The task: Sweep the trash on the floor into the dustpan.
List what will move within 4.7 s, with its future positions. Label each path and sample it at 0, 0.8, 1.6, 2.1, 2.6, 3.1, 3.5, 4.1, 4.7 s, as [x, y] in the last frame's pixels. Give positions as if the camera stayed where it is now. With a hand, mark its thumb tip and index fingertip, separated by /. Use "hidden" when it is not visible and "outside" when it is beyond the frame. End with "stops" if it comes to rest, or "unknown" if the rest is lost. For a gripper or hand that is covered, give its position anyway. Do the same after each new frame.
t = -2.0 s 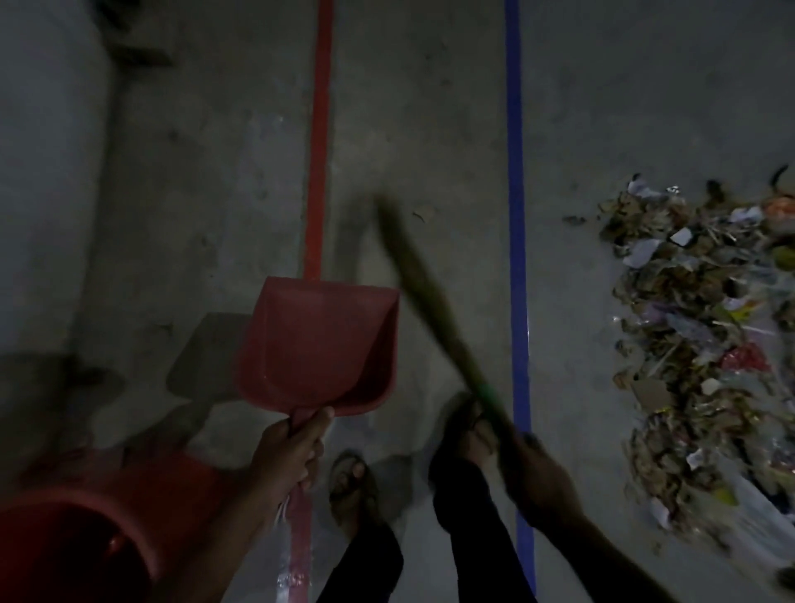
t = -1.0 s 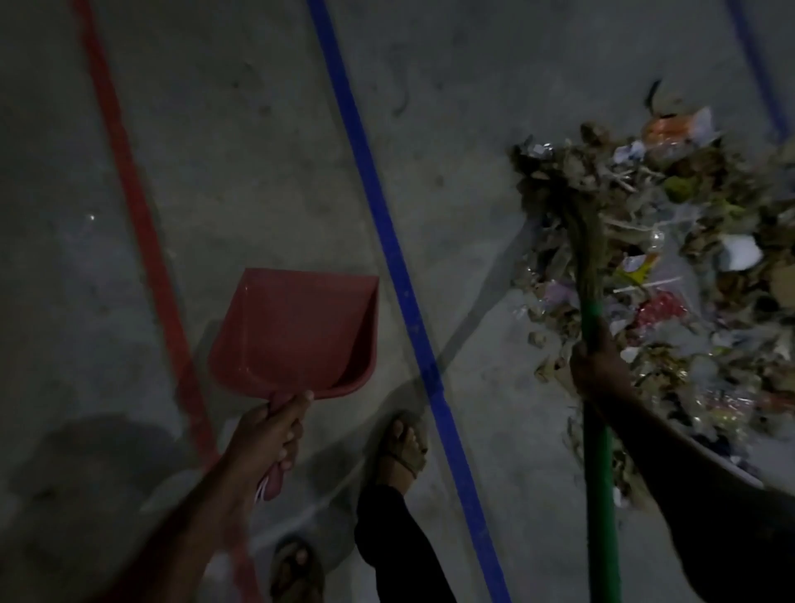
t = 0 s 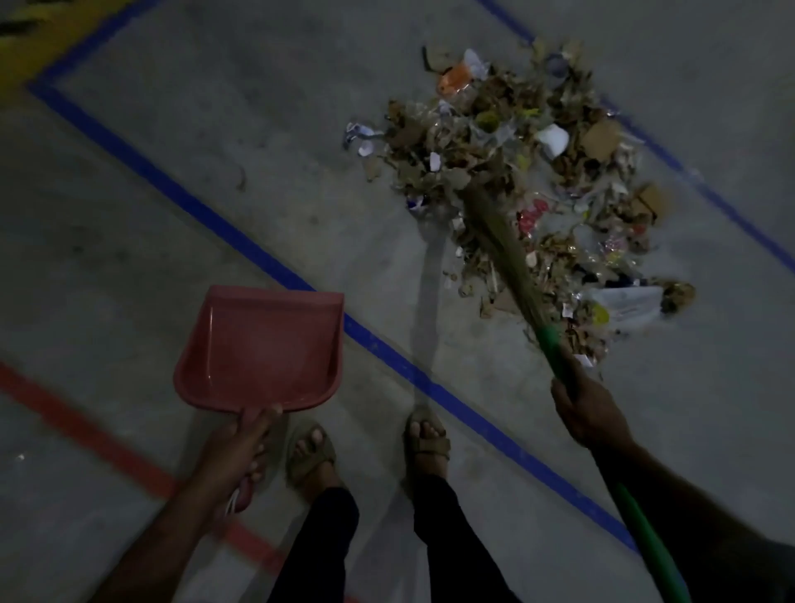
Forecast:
red plastic dustpan: [262, 353] [419, 261] [376, 226] [349, 216] [303, 153] [272, 112] [339, 118] [430, 86] [392, 62]
grass broom with green handle: [534, 311] [586, 299] [499, 314] [550, 246] [525, 245] [388, 157] [461, 168] [524, 195] [521, 209]
pile of cardboard, paper and plastic scraps: [528, 193] [559, 188] [571, 161] [542, 166] [532, 122] [531, 100] [545, 108] [593, 106] [569, 143]
left hand: [277, 410]/[267, 429] [413, 301]/[400, 311] [367, 267]/[354, 272] [340, 258]/[321, 261] [297, 195]/[276, 201] [273, 159]/[257, 165] [332, 155]/[317, 157] [414, 122]/[404, 125] [367, 94]/[353, 86]
right hand: [556, 382]/[561, 344] [598, 345]/[601, 319] [510, 394]/[528, 354] [543, 298]/[555, 273] [500, 329]/[531, 286] [400, 217]/[404, 181] [451, 206]/[468, 190] [524, 249]/[533, 236] [510, 255]/[527, 240]

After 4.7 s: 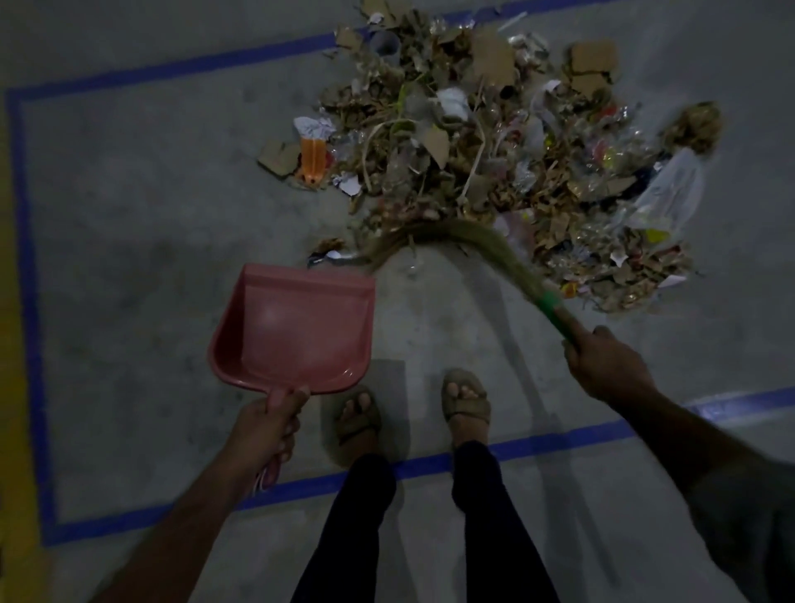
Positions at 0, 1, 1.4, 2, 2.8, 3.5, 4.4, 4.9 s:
red plastic dustpan: [294, 333] [225, 368] [226, 332] [303, 245] [511, 225] [551, 166] [466, 156] [396, 191]
grass broom with green handle: [524, 279] [469, 301] [369, 309] [514, 269] [692, 305] [778, 230] [637, 247] [588, 247]
pile of cardboard, paper and plastic scraps: [497, 155] [478, 163] [484, 152] [484, 152] [493, 144] [521, 123] [518, 127] [498, 127]
clear plastic bag with yellow label: [668, 199] [668, 199] [668, 199] [668, 199] [669, 198] [571, 155] [563, 140] [569, 154]
left hand: [308, 390]/[294, 413] [243, 421]/[225, 446] [244, 389]/[225, 413] [307, 308]/[277, 331] [496, 273]/[477, 278] [536, 217]/[521, 221] [454, 202]/[437, 209] [388, 239]/[372, 245]
right hand: [565, 342]/[563, 306] [492, 380]/[502, 339] [410, 382]/[409, 342] [526, 376]/[548, 334] [659, 352]/[690, 340] [721, 313]/[773, 287] [606, 332]/[639, 306] [563, 329]/[599, 304]

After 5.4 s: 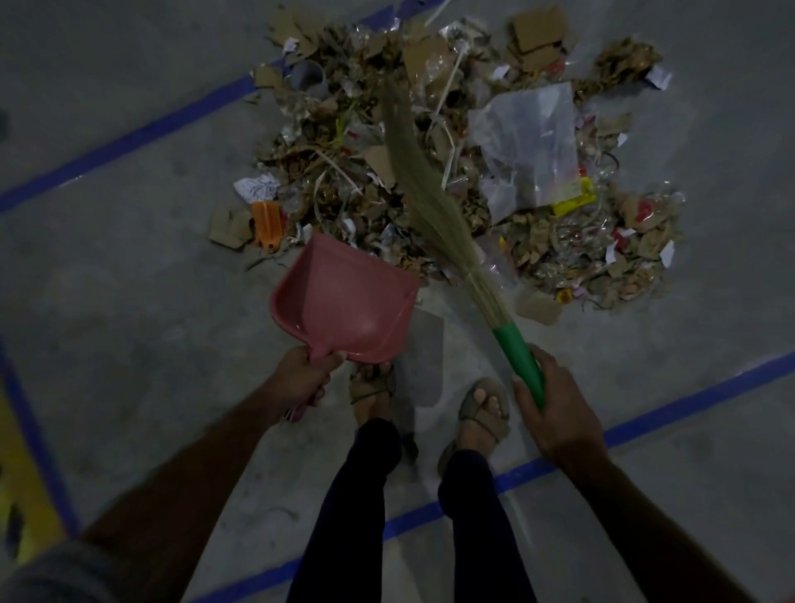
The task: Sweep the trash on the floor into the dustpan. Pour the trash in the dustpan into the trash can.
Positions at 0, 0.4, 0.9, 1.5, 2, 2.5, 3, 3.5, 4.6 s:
red plastic dustpan: [345, 302] [350, 293] [365, 262] [384, 263] [401, 267] [415, 257] [729, 137] hidden hidden
grass broom with green handle: [479, 283] [507, 235] [491, 245] [538, 242] [477, 310] [518, 339] outside hidden hidden
pile of cardboard, paper and plastic scraps: [447, 162] [447, 162] [450, 176] [454, 179] [459, 191] [474, 192] stops
small bunch of brown cardboard scraps: hidden hidden hidden [408, 229] [408, 236] [406, 206] hidden hidden hidden
left hand: [343, 354]/[331, 367] [348, 330]/[342, 341] [360, 294]/[349, 297] [383, 292]/[373, 301] [400, 292]/[388, 304] [413, 318]/[396, 340] [606, 478]/[469, 588] unknown
right hand: [515, 380]/[529, 346] [553, 305]/[550, 261] [581, 313]/[555, 270] [599, 329]/[588, 285] [564, 382]/[542, 337] [637, 491]/[655, 429] unknown

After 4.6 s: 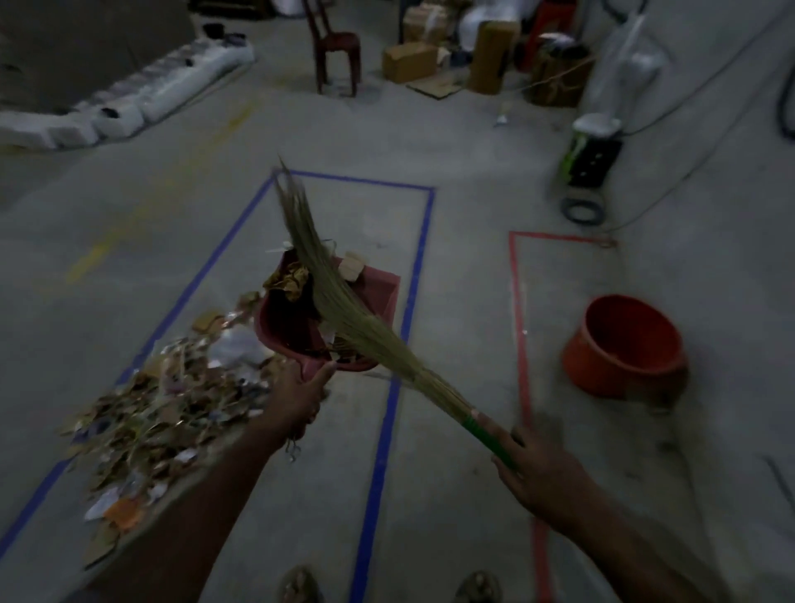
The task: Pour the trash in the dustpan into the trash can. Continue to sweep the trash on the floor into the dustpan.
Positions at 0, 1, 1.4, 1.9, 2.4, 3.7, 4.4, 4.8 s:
red plastic dustpan: [325, 315] [685, 282] [671, 296] [648, 307] [676, 288] [454, 372] [261, 482] [140, 457]
grass broom with green handle: [404, 363] [733, 336] [727, 332] [729, 351] [766, 335] [542, 314] [354, 345] [245, 336]
small bunch of brown cardboard scraps: [311, 283] [685, 260] [671, 281] [664, 312] hidden hidden hidden hidden
left hand: [333, 360]/[316, 381] [680, 312]/[664, 319] [670, 320]/[663, 323] [665, 329]/[652, 331] [676, 309]/[680, 306] [485, 401]/[494, 423] [305, 502]/[313, 523] [183, 469]/[188, 498]
right hand: [495, 463]/[482, 406] outside [773, 395]/[778, 355] [767, 401]/[761, 380] outside [615, 365]/[602, 320] [428, 369]/[409, 333] [309, 348]/[288, 324]

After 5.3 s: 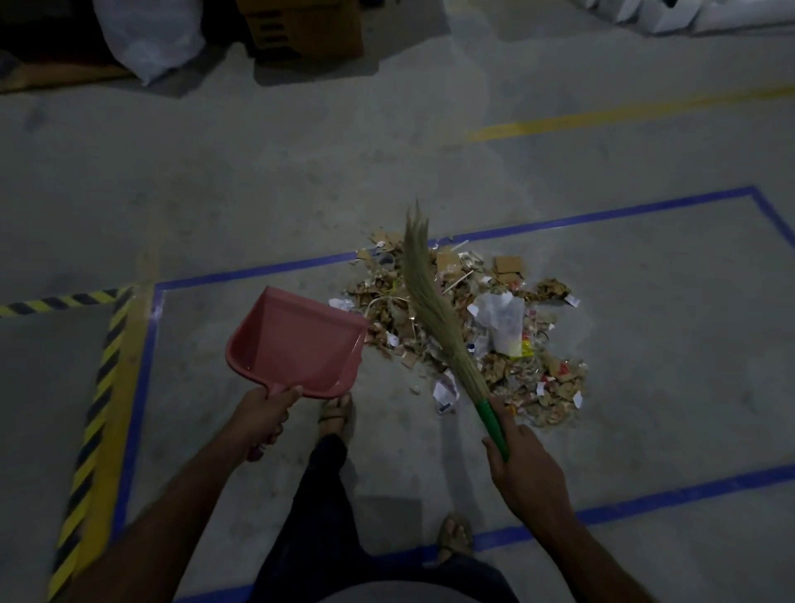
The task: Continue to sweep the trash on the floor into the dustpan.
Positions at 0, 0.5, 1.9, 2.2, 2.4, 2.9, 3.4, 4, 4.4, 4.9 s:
red plastic dustpan: [297, 346] [297, 293] [362, 324] [369, 323] [373, 325] [374, 301] [372, 229] [332, 273] [342, 361] outside
grass broom with green handle: [461, 359] [406, 299] [401, 359] [429, 337] [423, 346] [405, 341] [420, 303] [364, 382] [353, 509] outside
pile of cardboard, paper and plastic scraps: [462, 323] [462, 323] [455, 321] [459, 324] [462, 326] [480, 339] stops
bunch of scraps with white strips: hidden hidden [379, 317] [378, 313] [382, 315] [371, 286] [365, 200] [328, 235] [343, 320] outside
left hand: [301, 390]/[291, 403] [287, 318]/[279, 325] [358, 337]/[355, 338] [362, 339]/[361, 339] [366, 340]/[362, 341] [366, 320]/[358, 331] [361, 265]/[342, 270] [316, 316]/[293, 322] [313, 404]/[301, 402] outside
right hand: [487, 437]/[497, 394] [406, 356]/[425, 330] [396, 452]/[392, 426] [443, 374]/[443, 352] [443, 389]/[442, 366] [418, 405]/[422, 368] [434, 404]/[452, 355] [340, 548]/[369, 484] outside outside

